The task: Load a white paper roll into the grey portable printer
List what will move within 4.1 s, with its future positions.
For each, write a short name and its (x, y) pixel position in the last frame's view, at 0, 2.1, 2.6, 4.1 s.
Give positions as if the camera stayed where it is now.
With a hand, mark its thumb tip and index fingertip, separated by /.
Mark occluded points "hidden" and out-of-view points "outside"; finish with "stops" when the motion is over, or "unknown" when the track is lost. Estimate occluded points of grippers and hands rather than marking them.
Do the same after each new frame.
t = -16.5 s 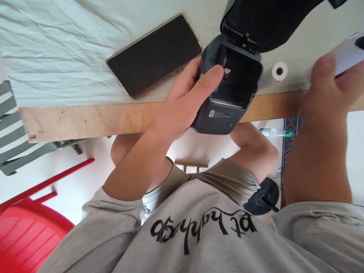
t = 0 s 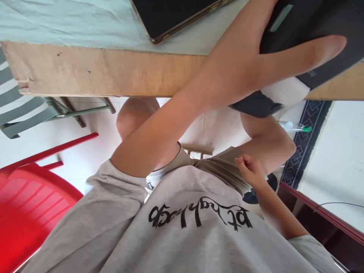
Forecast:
grey portable printer: hidden (313, 50) (318, 55) (309, 58)
right hand: (237, 162)/(238, 159) (279, 106)/(287, 107) (274, 153)/(284, 148) (259, 153)/(272, 144)

